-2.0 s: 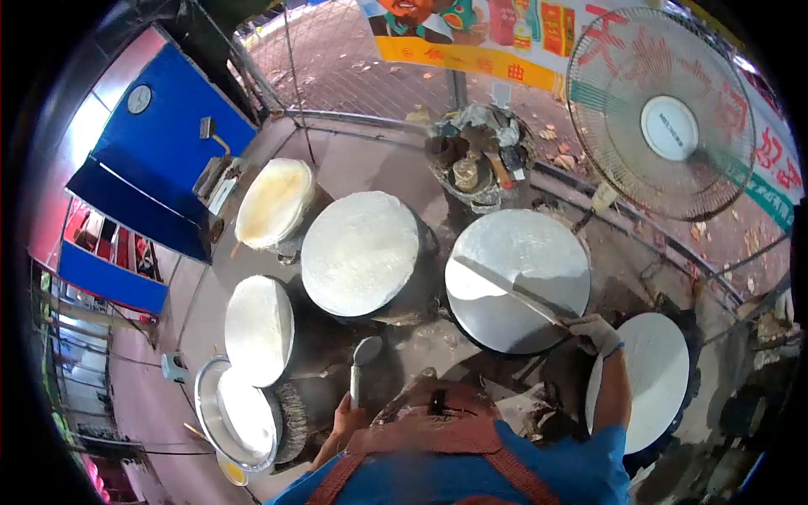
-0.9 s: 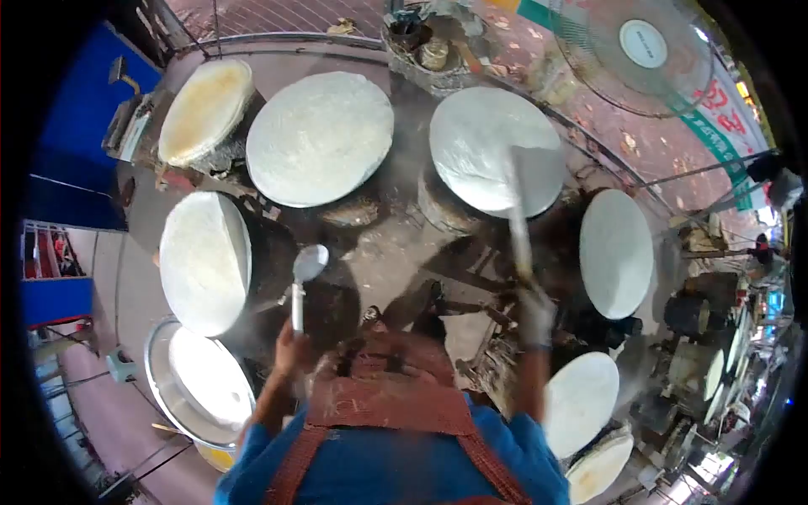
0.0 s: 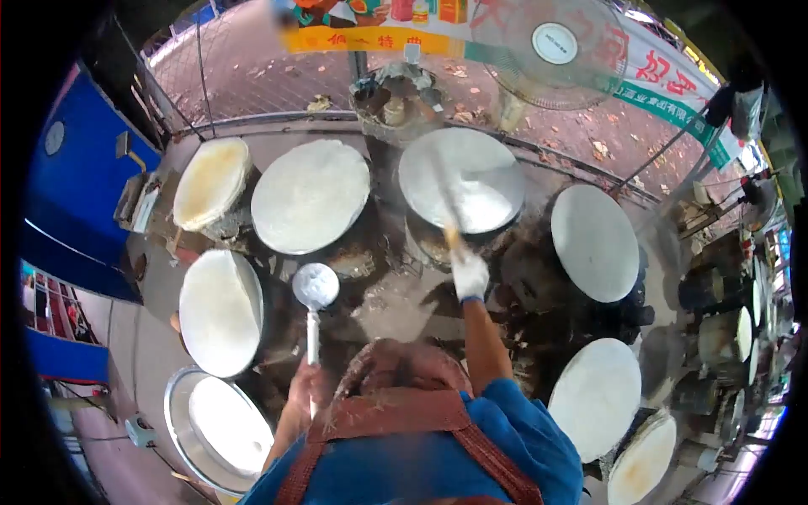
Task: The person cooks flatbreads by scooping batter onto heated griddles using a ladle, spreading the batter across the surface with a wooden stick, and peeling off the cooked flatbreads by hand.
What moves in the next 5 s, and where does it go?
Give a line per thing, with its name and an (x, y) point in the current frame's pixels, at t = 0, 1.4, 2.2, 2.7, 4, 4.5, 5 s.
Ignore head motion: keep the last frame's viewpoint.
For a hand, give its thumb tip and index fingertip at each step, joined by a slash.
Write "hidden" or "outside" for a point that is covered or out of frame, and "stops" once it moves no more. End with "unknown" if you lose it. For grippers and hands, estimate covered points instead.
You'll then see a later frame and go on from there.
metal ladle with white handle: (313, 318) (327, 292) (445, 192) (385, 266) (266, 481) (239, 445) (221, 409)
long flat wooden spreading stick: (446, 202) (517, 187) (485, 219) (435, 202) (155, 263) (118, 191) (165, 239)
thin round flatbread: (220, 312) (220, 312) (220, 312) (220, 312) (220, 312) (197, 237) (195, 177)
left hand: (314, 368)/(311, 364) (326, 329)/(318, 340) (447, 212)/(440, 214) (379, 280)/(378, 293) (281, 495)/(282, 488) (253, 458)/(252, 449) (235, 426)/(232, 413)
right hand: (464, 257)/(466, 257) (521, 229)/(522, 226) (500, 261)/(505, 256) (466, 283)/(477, 264) (204, 296)/(212, 286) (156, 194)/(159, 186) (189, 193)/(187, 187)

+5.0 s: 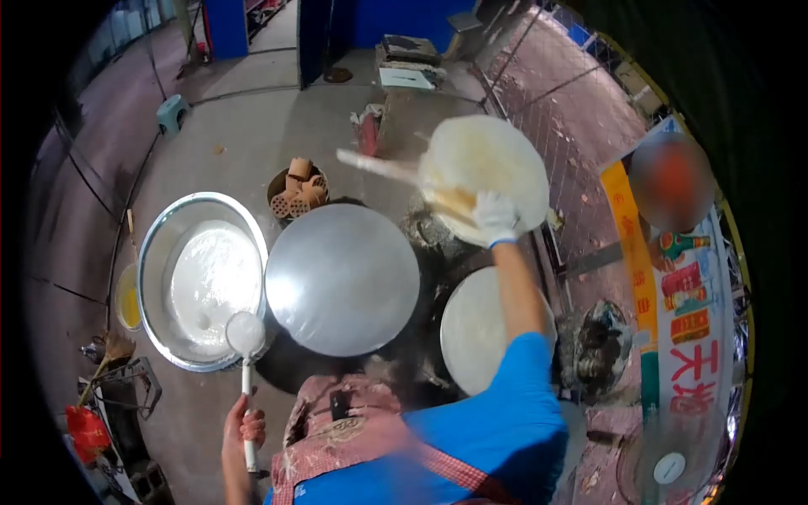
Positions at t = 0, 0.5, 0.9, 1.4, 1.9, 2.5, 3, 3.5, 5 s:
metal ladle with white handle: (246, 366) (225, 371) (182, 339) (197, 331) (58, 259) (107, 276) outside outside outside
long flat wooden spreading stick: (410, 177) (393, 189) (220, 310) (215, 338) (137, 274) (197, 341) outside outside hidden
left hand: (241, 397)/(253, 389) (225, 397)/(236, 388) (185, 353)/(189, 354) (195, 337)/(199, 341) (59, 284)/(67, 272) (98, 302)/(105, 299) outside outside outside
right hand: (478, 202)/(484, 196) (419, 240)/(432, 230) (245, 305)/(253, 300) (228, 361)/(240, 363) (159, 350)/(167, 338) (196, 426)/(207, 424) outside outside outside

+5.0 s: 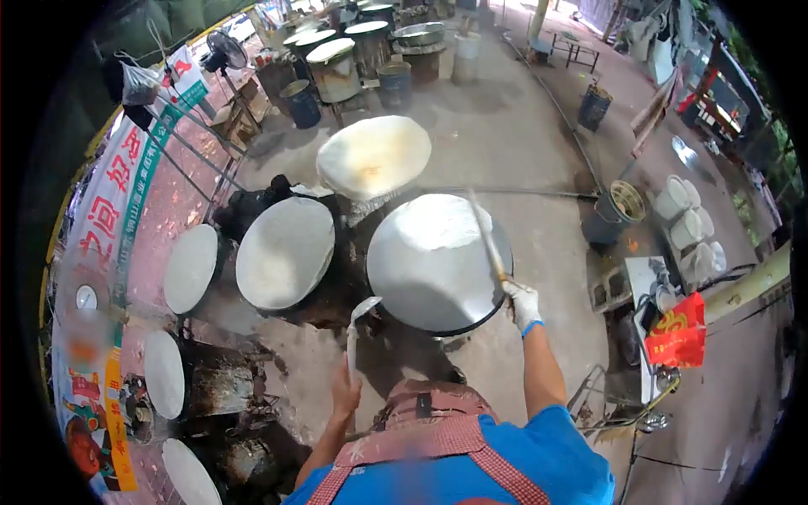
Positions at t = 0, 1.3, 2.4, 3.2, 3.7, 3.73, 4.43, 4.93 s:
metal ladle with white handle: (351, 331) (348, 398) (344, 427) (303, 442) (311, 440) (316, 437) (374, 409) (353, 413)
long flat wooden spreading stick: (487, 237) (442, 263) (408, 259) (452, 339) (478, 306) (467, 303) (494, 246) (513, 268)
left hand: (356, 378)/(343, 353) (379, 428)/(353, 416) (377, 454)/(351, 444) (320, 472)/(308, 456) (322, 476)/(323, 453) (326, 472)/(327, 450) (378, 447)/(382, 441) (358, 450)/(362, 436)
right hand: (492, 290)/(491, 284) (496, 263)/(497, 267) (473, 250)/(469, 249) (471, 393)/(474, 382) (483, 363)/(487, 359) (476, 362)/(481, 358) (515, 292)/(520, 291) (508, 316)/(509, 324)

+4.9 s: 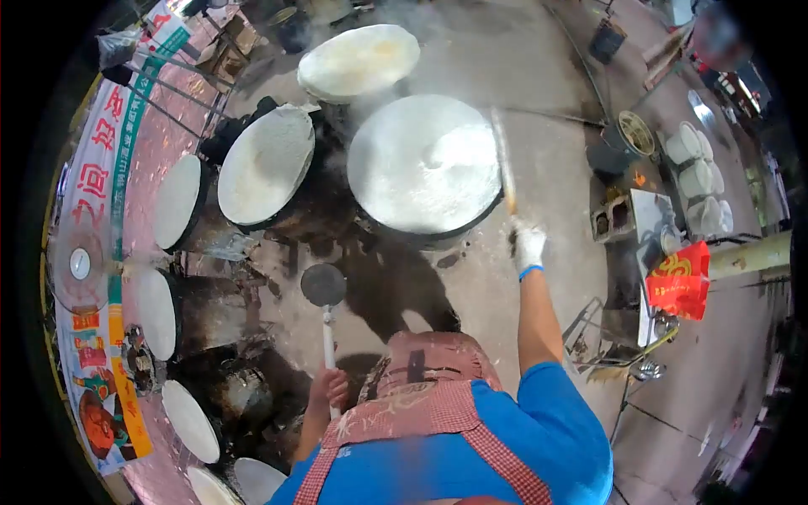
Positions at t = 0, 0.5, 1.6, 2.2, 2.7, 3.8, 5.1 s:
metal ladle with white handle: (327, 326) (317, 290) (322, 271) (267, 336) (260, 341) (238, 303) (420, 483)
long flat wooden spreading stick: (505, 167) (461, 173) (390, 210) (316, 191) (247, 227) (405, 21) (372, 492)
thin round flatbread: (266, 165) (266, 165) (266, 165) (266, 165) (263, 167) (363, 65) hidden
left hand: (332, 368)/(337, 352) (316, 326)/(325, 304) (322, 297)/(328, 285) (276, 355)/(275, 352) (269, 364)/(269, 353) (245, 325)/(247, 316) (419, 480)/(421, 476)
right hand: (499, 220)/(500, 229) (493, 206)/(499, 206) (433, 289)/(442, 269) (349, 238)/(360, 223) (263, 184)/(257, 179) (395, 60)/(408, 63) (352, 482)/(344, 479)

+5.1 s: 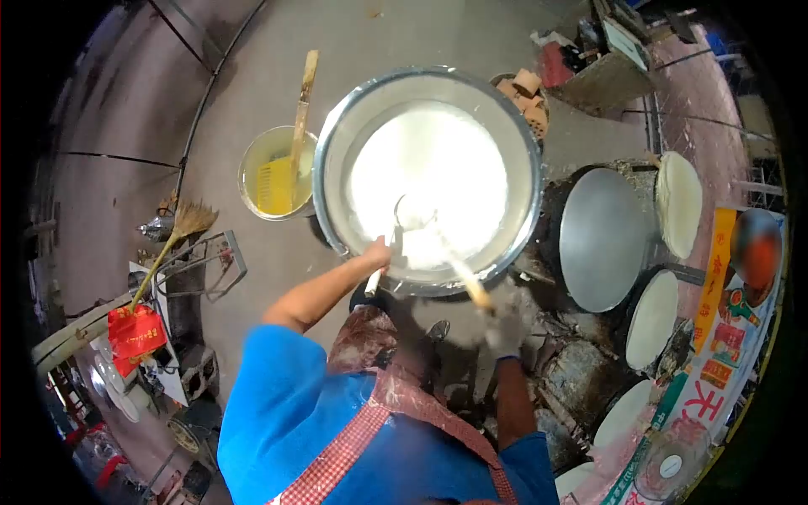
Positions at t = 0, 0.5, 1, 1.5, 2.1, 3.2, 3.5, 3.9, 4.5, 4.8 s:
metal ladle with white handle: (395, 235) (482, 368) (462, 363) (579, 335) (631, 233) (550, 265) (523, 270) (492, 299) (446, 324) (443, 338)
long flat wooden spreading stick: (461, 268) (582, 293) (516, 329) (572, 368) (644, 304) (630, 253) (642, 260) (628, 265) (649, 241) (620, 273)
left hand: (394, 248)/(391, 244) (477, 395)/(470, 360) (457, 362)/(437, 377) (571, 329)/(578, 342) (606, 253)/(628, 234) (508, 309)/(530, 280) (500, 327)/(500, 295) (490, 353)/(475, 325) (458, 368)/(442, 346) (460, 380)/(440, 360)
right hand: (478, 312)/(488, 313) (583, 367)/(598, 354) (535, 385)/(533, 381) (564, 415)/(565, 413) (623, 348)/(627, 339) (614, 307)/(612, 298) (631, 312)/(626, 308) (632, 310)/(629, 314) (649, 277)/(647, 283) (643, 301)/(639, 300)

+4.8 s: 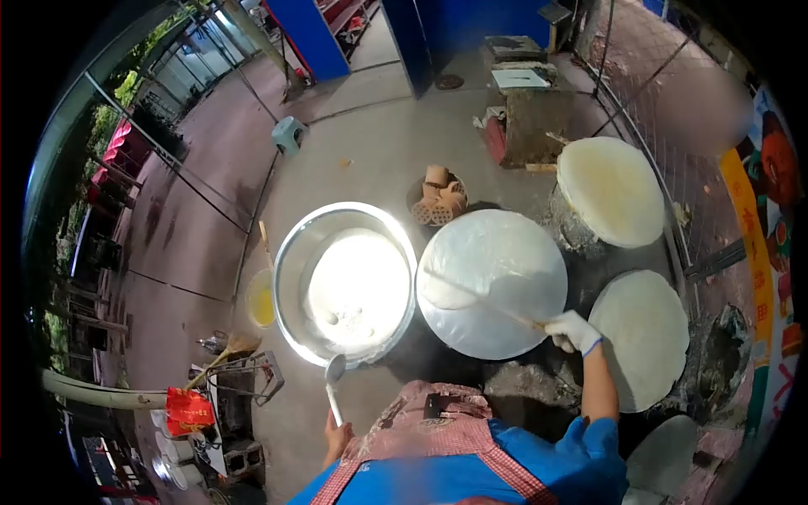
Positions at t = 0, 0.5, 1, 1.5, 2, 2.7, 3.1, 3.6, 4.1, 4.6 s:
metal ladle with white handle: (330, 388) (327, 398) (305, 388) (279, 389) (281, 405) (330, 392) (352, 395) (328, 387) (348, 364) (440, 328)
long flat wooden spreading stick: (486, 303) (510, 304) (524, 378) (462, 380) (484, 364) (530, 338) (556, 303) (526, 327) (513, 315) (506, 348)
left hand: (349, 425)/(333, 407) (346, 435)/(329, 417) (316, 425)/(306, 406) (285, 426)/(279, 402) (285, 431)/(282, 438) (324, 418)/(318, 425) (347, 423)/(339, 432) (326, 416)/(332, 406) (339, 385)/(333, 396) (446, 354)/(444, 345)
right hand: (546, 322)/(544, 324) (549, 314)/(544, 313) (553, 432)/(552, 428) (447, 423)/(460, 416) (464, 404)/(472, 399) (515, 387)/(518, 385) (546, 347)/(554, 344) (510, 378)/(505, 379) (533, 362)/(539, 356) (505, 401)/(514, 396)

